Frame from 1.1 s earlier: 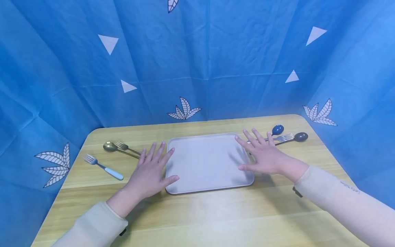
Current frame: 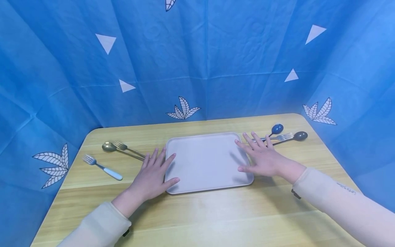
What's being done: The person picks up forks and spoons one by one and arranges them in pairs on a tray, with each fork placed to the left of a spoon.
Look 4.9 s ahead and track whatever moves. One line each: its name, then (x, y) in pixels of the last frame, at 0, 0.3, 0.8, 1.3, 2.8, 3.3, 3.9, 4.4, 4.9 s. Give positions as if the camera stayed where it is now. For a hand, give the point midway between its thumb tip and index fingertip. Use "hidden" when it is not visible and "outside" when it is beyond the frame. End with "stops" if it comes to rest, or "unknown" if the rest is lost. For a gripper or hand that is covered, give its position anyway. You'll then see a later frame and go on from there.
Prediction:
right hand: (235, 155) (235, 155) (235, 157) (235, 159) (235, 161) (238, 161) (239, 159) (243, 158) (245, 162)

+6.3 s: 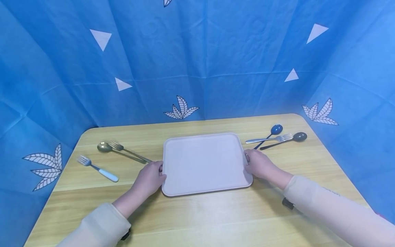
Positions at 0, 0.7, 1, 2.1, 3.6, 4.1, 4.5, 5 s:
left hand: (161, 174) (158, 167) (153, 164) (127, 159) (92, 168) (89, 169) stops

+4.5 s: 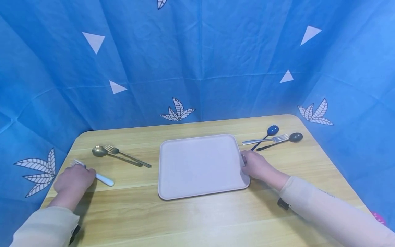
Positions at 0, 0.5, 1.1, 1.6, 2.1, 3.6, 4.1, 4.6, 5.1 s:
fork with light blue handle: (94, 174) (94, 174) (93, 175) (93, 175) (89, 178) (98, 181) (104, 180) (113, 176) (119, 174)
left hand: (81, 174) (82, 172) (85, 175) (86, 176) (84, 177) (95, 179) (103, 175) (111, 173) (116, 172)

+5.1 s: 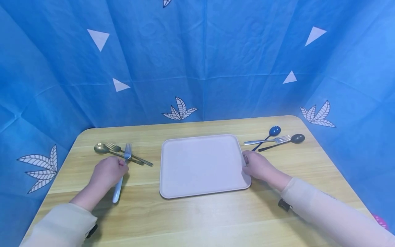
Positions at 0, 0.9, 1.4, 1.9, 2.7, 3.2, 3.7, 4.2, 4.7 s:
fork with light blue handle: (122, 173) (139, 171) (145, 170) (152, 170) (161, 169) (165, 167) (170, 166) stops
left hand: (119, 170) (133, 168) (142, 166) (148, 166) (156, 165) (159, 164) (165, 164) stops

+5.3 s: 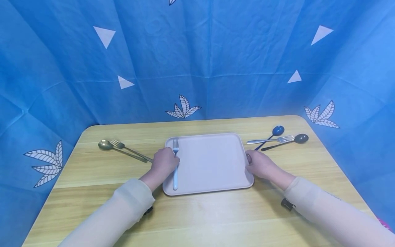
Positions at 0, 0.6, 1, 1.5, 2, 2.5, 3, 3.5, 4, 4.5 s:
left hand: (171, 162) (171, 162) (172, 162) (170, 161) (160, 156) (144, 154) (130, 155) (120, 155) stops

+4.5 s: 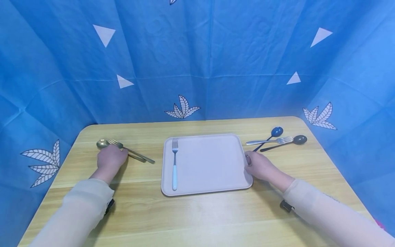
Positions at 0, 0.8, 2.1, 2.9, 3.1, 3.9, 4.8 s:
gold spoon: (120, 152) (117, 156) (107, 162) (104, 166) (104, 165) (115, 161) (132, 160)
left hand: (119, 156) (114, 157) (102, 166) (99, 166) (99, 166) (111, 161) (127, 159)

